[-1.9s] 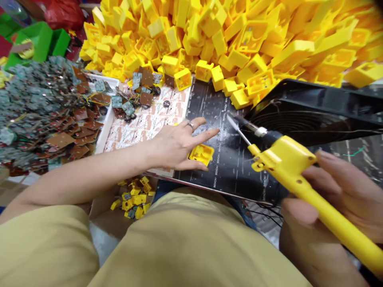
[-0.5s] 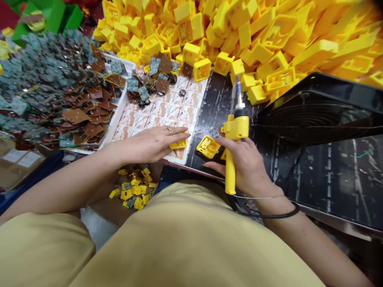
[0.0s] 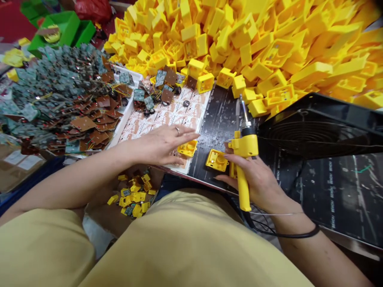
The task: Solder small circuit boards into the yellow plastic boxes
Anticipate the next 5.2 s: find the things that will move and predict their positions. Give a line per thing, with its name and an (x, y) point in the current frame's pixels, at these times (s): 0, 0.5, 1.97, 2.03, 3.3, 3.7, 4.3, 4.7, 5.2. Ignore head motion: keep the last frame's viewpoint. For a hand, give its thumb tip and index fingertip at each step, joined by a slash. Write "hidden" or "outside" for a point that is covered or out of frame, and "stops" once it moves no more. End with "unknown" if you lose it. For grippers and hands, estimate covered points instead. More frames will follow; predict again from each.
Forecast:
yellow soldering gun: (244, 147) (254, 145) (238, 132) (240, 133) hidden (298, 144) (223, 129) (224, 124) (238, 146)
yellow plastic box: (233, 169) (235, 164) (226, 164) (226, 163) (247, 169) stops
yellow plastic box: (217, 160) (217, 160) (214, 161) (215, 161) (226, 167) stops
yellow plastic box: (187, 147) (193, 153) (202, 154) (203, 154) (206, 155) (206, 155) (210, 158) (208, 152) (207, 158)
left hand: (186, 160)/(197, 137) (185, 67)/(183, 67) (181, 116)/(183, 118) (179, 114)/(181, 119) (190, 155)/(189, 157) (198, 142)/(196, 144) (187, 143)/(186, 144) (186, 146)/(188, 148) (195, 151)/(195, 152)
right hand: (218, 173)/(221, 157) (223, 167)/(232, 153) (210, 161)/(215, 147) (212, 161)/(216, 149) unknown

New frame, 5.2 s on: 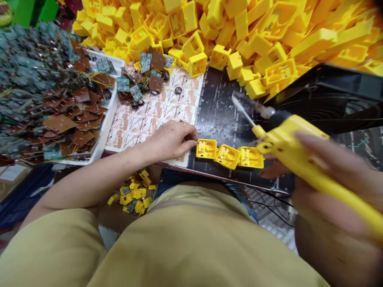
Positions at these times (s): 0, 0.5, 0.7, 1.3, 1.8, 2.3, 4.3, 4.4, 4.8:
yellow soldering gun: (240, 133) (262, 163) (254, 163) (266, 163) (271, 163) (276, 162) hidden (309, 143) (286, 138)
yellow plastic box: (251, 157) (251, 157) (251, 157) (251, 157) (251, 157) (251, 157) (251, 157) (251, 157) (259, 162)
left hand: (193, 142)/(194, 144) (194, 141)/(194, 141) (195, 140)/(194, 141) (194, 139)/(194, 141) (174, 111)/(173, 113) (186, 129)/(188, 130) (193, 144)/(192, 149) (193, 142)/(192, 144) (204, 156)/(210, 134)

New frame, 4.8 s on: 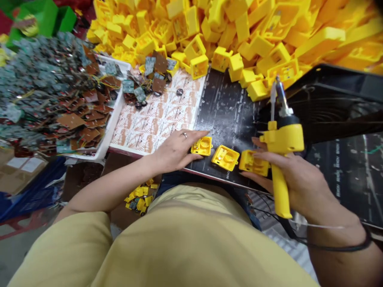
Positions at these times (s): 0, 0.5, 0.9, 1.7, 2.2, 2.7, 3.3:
yellow soldering gun: (283, 140) (238, 132) (233, 131) (246, 119) (254, 124) (251, 120) (243, 134)
yellow plastic box: (254, 163) (226, 156) (223, 155) (227, 149) (231, 154) (228, 150) (222, 162)
yellow plastic box: (226, 158) (213, 148) (208, 146) (212, 142) (215, 147) (213, 143) (201, 156)
small wired circuit board: hidden hidden hidden (160, 10) (173, 0) (200, 32) (166, 149)
left hand: (201, 155)/(207, 135) (154, 137)/(155, 120) (156, 76)/(153, 81) (157, 6)/(143, 13) outside (194, 31)/(185, 29) (153, 149)/(166, 145)
right hand: (241, 169)/(246, 155) (214, 160)/(212, 148) (211, 158)/(212, 142) (213, 154)/(219, 135) (215, 157)/(224, 138) (213, 155)/(221, 136) (210, 170)/(212, 150)

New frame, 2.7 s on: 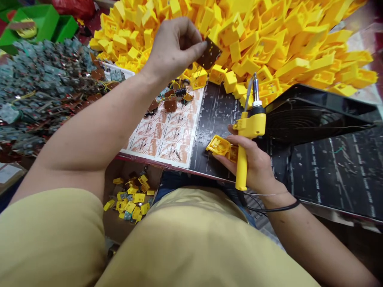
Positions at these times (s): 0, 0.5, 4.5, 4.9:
yellow soldering gun: (251, 126) (246, 137) hidden (250, 172)
yellow plastic box: (233, 152) (229, 163) (227, 160) (227, 160)
yellow plastic box: (218, 146) (209, 158) (206, 153) (206, 153)
small wired circuit board: (208, 53) (173, 152) hidden hidden
left hand: (202, 52)/(197, 50) (160, 152)/(173, 149) (193, 144)/(196, 144) (194, 145)/(196, 147)
right hand: (217, 157)/(226, 139) (215, 171)/(220, 152) unknown

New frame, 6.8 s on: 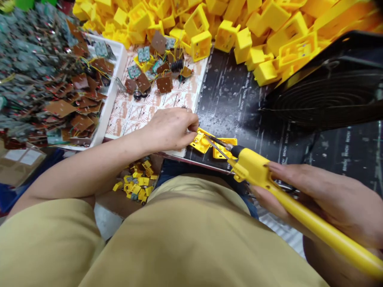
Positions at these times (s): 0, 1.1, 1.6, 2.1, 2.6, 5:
yellow soldering gun: (252, 168) (296, 150) (297, 119) (253, 120) (262, 117) hidden
yellow plastic box: (224, 148) (224, 148) (224, 148) (218, 144) (220, 139) (205, 143)
small wired circuit board: (165, 83) (165, 83) (165, 83) (165, 84) (150, 39) hidden
left hand: (191, 132)/(190, 132) (190, 134)/(191, 135) (198, 155)/(213, 142) (165, 84)/(158, 82) outside/(137, 9) (189, 140)/(192, 143)
right hand: (256, 184)/(265, 161) (278, 188)/(303, 141) (242, 158)/(250, 140) (220, 154)/(225, 137) (221, 151)/(231, 131) unknown

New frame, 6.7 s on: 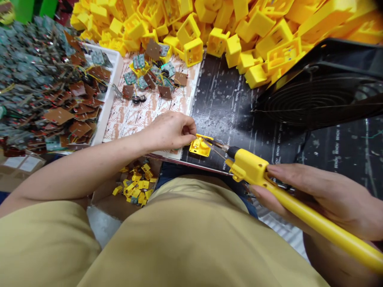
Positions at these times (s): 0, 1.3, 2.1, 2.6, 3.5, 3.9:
yellow soldering gun: (249, 167) (269, 142) (259, 132) (257, 123) (254, 107) (264, 119)
yellow plastic box: hidden hidden hidden (201, 133) (233, 137) (220, 146)
yellow plastic box: hidden hidden hidden (213, 118) (199, 125) (195, 139)
left hand: (189, 137)/(192, 138) (193, 137)/(197, 130) (196, 60)/(191, 18) (205, 137)/(228, 108) (209, 141)/(203, 114) (173, 151)/(182, 120)
right hand: (252, 185)/(258, 179) (260, 158)/(286, 135) (260, 142)/(284, 123) unknown

